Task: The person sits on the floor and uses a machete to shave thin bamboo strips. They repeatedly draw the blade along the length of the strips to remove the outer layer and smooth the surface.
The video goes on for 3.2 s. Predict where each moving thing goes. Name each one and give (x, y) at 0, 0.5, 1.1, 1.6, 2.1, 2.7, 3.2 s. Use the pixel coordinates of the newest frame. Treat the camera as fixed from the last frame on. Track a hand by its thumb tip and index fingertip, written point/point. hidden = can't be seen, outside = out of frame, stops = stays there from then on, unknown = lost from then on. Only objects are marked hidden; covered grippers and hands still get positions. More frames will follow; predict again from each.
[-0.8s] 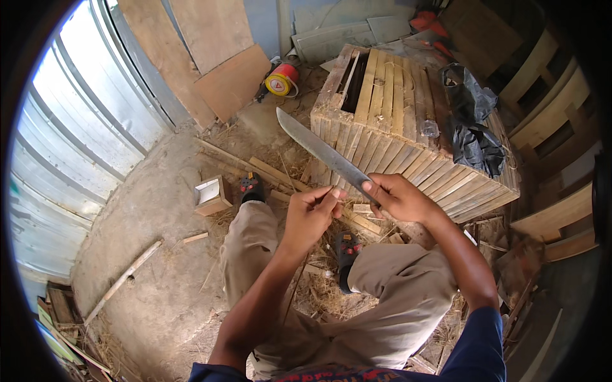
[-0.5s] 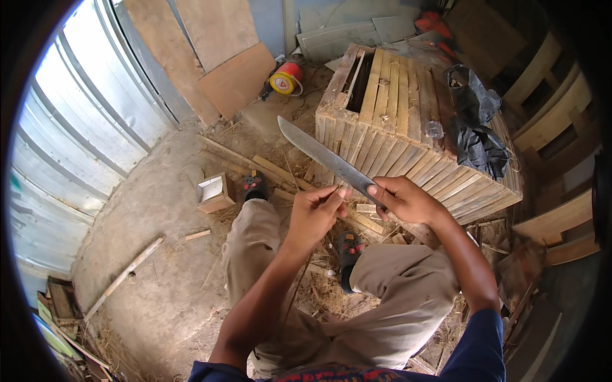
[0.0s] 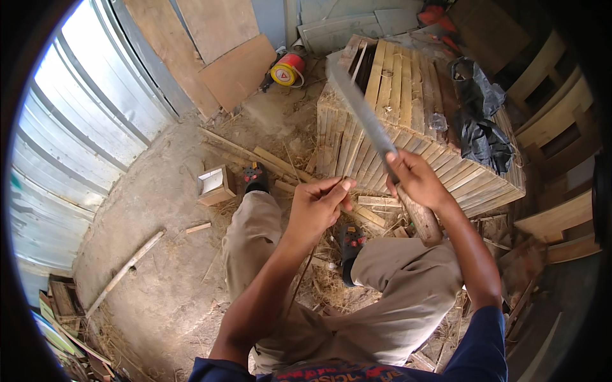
machete with wooden handle: (384, 148) (379, 153) (369, 159) (417, 132) (410, 132) (371, 161) (374, 165)
thin bamboo strip: (317, 245) (316, 245) (318, 245) (327, 243) (324, 231) (320, 235) (320, 236)
left hand: (347, 181)/(354, 182) (348, 182)/(356, 185) (350, 183)/(357, 186) (359, 201)/(370, 201) (352, 191)/(361, 191) (346, 189)/(355, 190) (344, 188)/(354, 187)
right hand: (383, 164)/(386, 181) (383, 159)/(386, 179) (372, 169)/(375, 178) (405, 135)/(403, 145) (410, 138)/(399, 155) (381, 167)/(384, 185) (377, 175)/(384, 188)

